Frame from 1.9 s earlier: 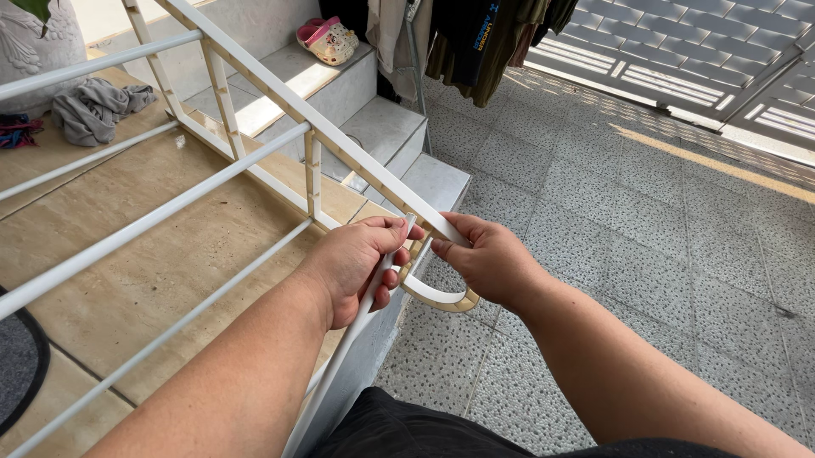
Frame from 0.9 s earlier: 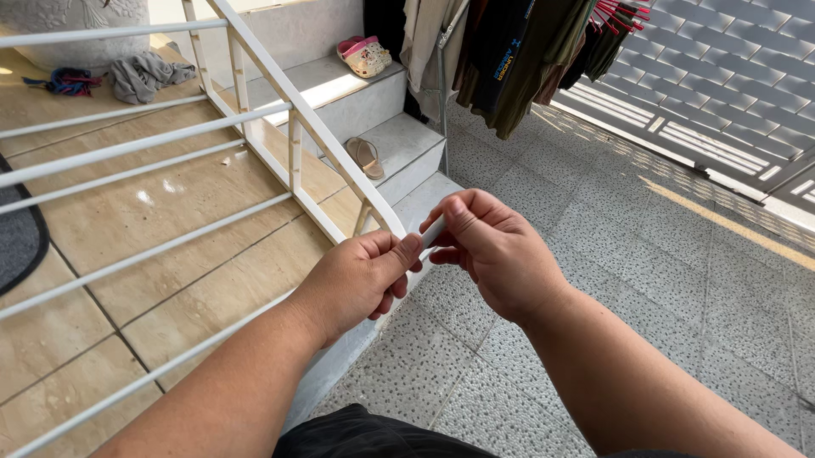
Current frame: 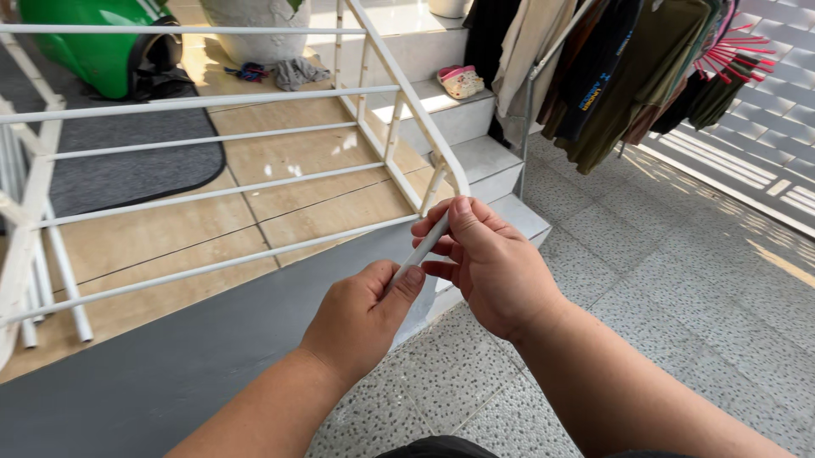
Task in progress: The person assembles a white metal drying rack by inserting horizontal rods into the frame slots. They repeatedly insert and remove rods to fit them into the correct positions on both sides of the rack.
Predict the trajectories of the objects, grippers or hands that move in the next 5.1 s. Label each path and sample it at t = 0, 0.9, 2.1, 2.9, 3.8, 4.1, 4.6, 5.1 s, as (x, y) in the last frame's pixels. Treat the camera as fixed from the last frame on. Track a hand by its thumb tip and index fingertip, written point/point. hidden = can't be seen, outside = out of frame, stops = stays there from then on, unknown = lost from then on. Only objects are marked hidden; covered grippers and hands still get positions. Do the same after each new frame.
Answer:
white drying rack frame: (216, 134) (216, 134) (216, 134) (216, 134) (301, 112) (321, 101) (329, 95) (322, 92)
white metal rod: (376, 303) (208, 321) (256, 317) (410, 229) (413, 189) (412, 173) (410, 173) (404, 163)
left hand: (415, 276)/(400, 309) (175, 366)/(152, 413) (241, 330)/(235, 374) (452, 185)/(454, 175) (459, 145)/(466, 142) (465, 138)/(474, 135) (465, 134)/(477, 143) (458, 128)/(481, 136)
right hand: (461, 197)/(435, 218) (323, 189)/(316, 203) (335, 211)/(334, 220) (475, 142)/(461, 155) (498, 143)/(494, 138) (499, 136)/(495, 132) (499, 129)/(494, 126) (495, 133)/(491, 126)

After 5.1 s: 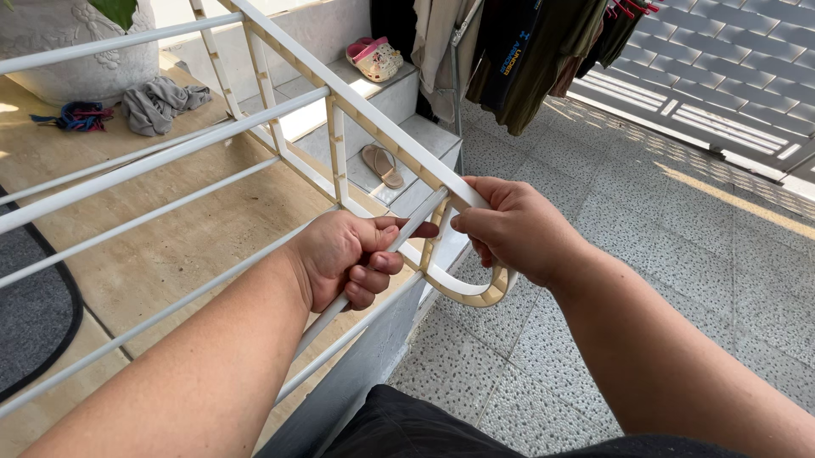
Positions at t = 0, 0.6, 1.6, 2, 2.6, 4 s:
white drying rack frame: (172, 172) (146, 193) (157, 188) (154, 190) (161, 187) (125, 251)
white metal rod: (337, 309) (346, 313) (354, 307) (348, 296) (348, 311) (325, 370)
left hand: (401, 230)/(436, 230) (418, 229)/(411, 232) (427, 231)/(412, 232) (413, 222)/(417, 233) (418, 214)/(430, 239) (366, 209)/(362, 270)
right hand: (456, 223)/(441, 200) (450, 226)/(437, 201) (447, 227)/(433, 204) (449, 230)/(438, 203) (451, 228)/(434, 205) (427, 257)/(424, 239)

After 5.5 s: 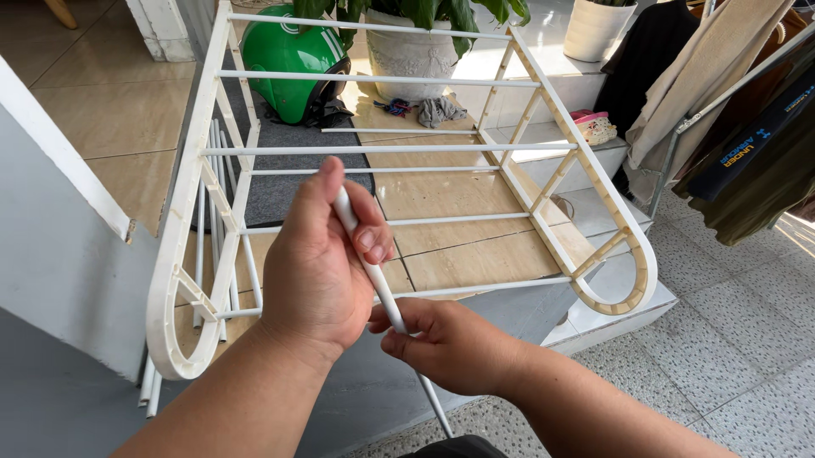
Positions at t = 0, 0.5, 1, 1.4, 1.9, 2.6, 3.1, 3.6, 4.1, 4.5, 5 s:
white drying rack frame: (382, 172) (382, 172) (363, 169) (377, 168) (378, 171) (382, 174) (372, 173) (379, 147) (362, 152) (367, 152) (283, 167)
white metal rod: (392, 312) (411, 270) (536, 252) (646, 263) (651, 258) (504, 292) (423, 249) (425, 200) (390, 201) (394, 210) (286, 139)
left hand: (320, 164)/(357, 219) (354, 214)/(369, 187) (212, 313)/(137, 277) (175, 304)/(177, 318) (158, 310)/(141, 318) (164, 302)/(163, 305) (215, 267)/(220, 295) (282, 242)/(251, 267) (180, 280)/(136, 272) (201, 283)/(159, 289) (236, 259)/(213, 246)
right hand: (381, 344)/(367, 324) (396, 291)/(387, 288) (510, 228)/(502, 242) (609, 240)/(616, 240) (614, 233)/(655, 221) (391, 292)/(384, 268) (334, 279)/(319, 258) (333, 236)/(321, 238) (341, 227)/(324, 223) (333, 240)/(314, 239) outside

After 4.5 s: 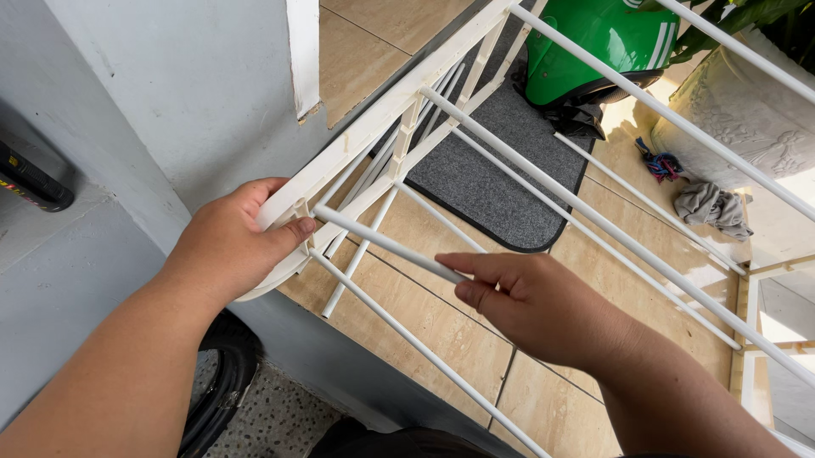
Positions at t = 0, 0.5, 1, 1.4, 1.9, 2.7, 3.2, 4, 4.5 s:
white drying rack frame: (579, 216) (471, 179) (471, 179) (471, 179) (471, 179) (471, 179) (460, 197) (486, 228) (486, 228)
white metal rod: (548, 316) (497, 170) (251, 119) (268, 136) (316, 155) hidden hidden hidden hidden
thin white metal rod: (365, 244) (365, 244) (365, 244) (365, 244) (365, 244) (382, 227) (389, 192) (368, 196) (351, 213)
left hand: (318, 222)/(291, 194) (343, 250)/(344, 208) (173, 337)/(206, 330) (120, 310)/(160, 265) (232, 268)/(258, 236) (241, 292)/(264, 283) (280, 303)/(301, 299) (269, 313)/(280, 311) (271, 274)/(279, 270)
right hand: (455, 289)/(441, 262) outside outside (355, 175)/(366, 164) (377, 258)/(380, 252) (361, 269)/(371, 265) (363, 263)/(372, 257) (381, 256)/(385, 258) (375, 273)/(377, 272)

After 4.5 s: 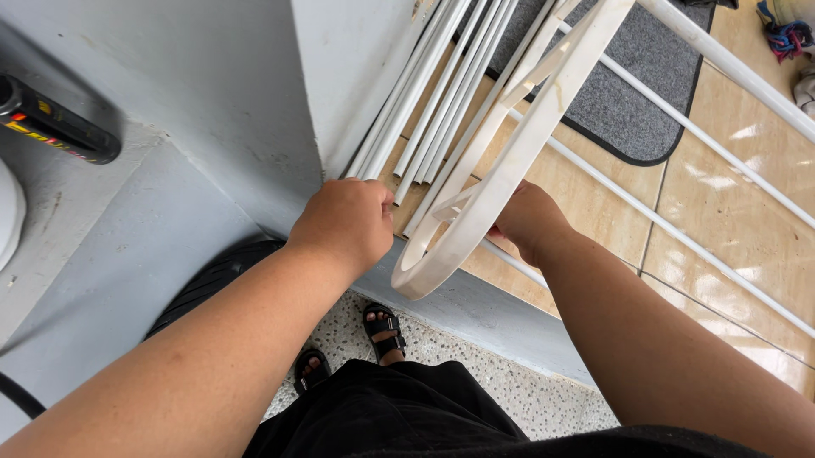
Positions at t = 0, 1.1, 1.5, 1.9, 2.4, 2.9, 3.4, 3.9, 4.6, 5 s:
white metal rod: hidden hidden hidden hidden hidden (478, 80) outside outside (450, 28) (452, 30)
bunch of white metal rods: (407, 95) (399, 117) (385, 138) (387, 134) (386, 126) (460, 61) (479, 5) (450, 37) (421, 46) (416, 35)
left hand: (384, 211)/(386, 203) (388, 226)/(373, 186) (389, 260)/(389, 235) (354, 256)/(351, 228) (310, 200)/(354, 190) (372, 117)/(454, 118) (428, 63)/(456, 59) (432, 93)/(418, 102) (358, 150)/(374, 159) (376, 129)/(393, 142)
right hand: (479, 199)/(476, 197) (461, 225)/(468, 216) (458, 231)/(470, 202) (455, 230)/(478, 185) (480, 202)/(487, 185) (520, 99)/(503, 60) (505, 63)/(492, 1) (475, 90)/(461, 41) (405, 85)/(427, 51) (395, 74)/(435, 42)

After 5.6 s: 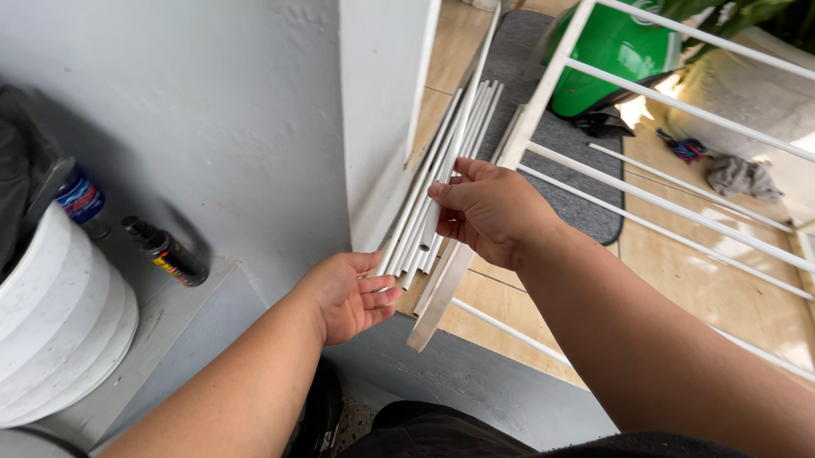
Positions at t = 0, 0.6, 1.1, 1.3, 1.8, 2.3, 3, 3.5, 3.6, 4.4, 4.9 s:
white drying rack frame: (649, 223) (649, 223) (649, 223) (649, 223) (649, 223) (649, 223) (649, 223) (649, 223) (673, 227) (647, 221) (645, 219)
white metal rod: (452, 159) (563, 212) (537, 170) (538, 216) (645, 296) (637, 344) outside (716, 390) (715, 359) (686, 334) (689, 333)
bunch of white metal rods: (420, 184) (423, 160) stops
left hand: (377, 252)/(387, 265) (447, 236)/(449, 239) (545, 186)/(508, 154) (523, 113)/(512, 87) (528, 179)/(540, 170) (297, 273)/(412, 288) (344, 315)/(362, 294) (408, 285)/(380, 234) (429, 279)/(390, 230) (441, 262)/(419, 248) (437, 263)/(415, 248)
right hand: (432, 186)/(435, 165) (540, 242)/(550, 268) (577, 327)/(596, 371) (631, 349)/(667, 390) (741, 370)/(742, 373) (693, 361)/(685, 349) (549, 452)/(535, 408) (601, 344)/(587, 315) (606, 328)/(591, 305) (575, 305)/(562, 284) (572, 306)/(561, 290)

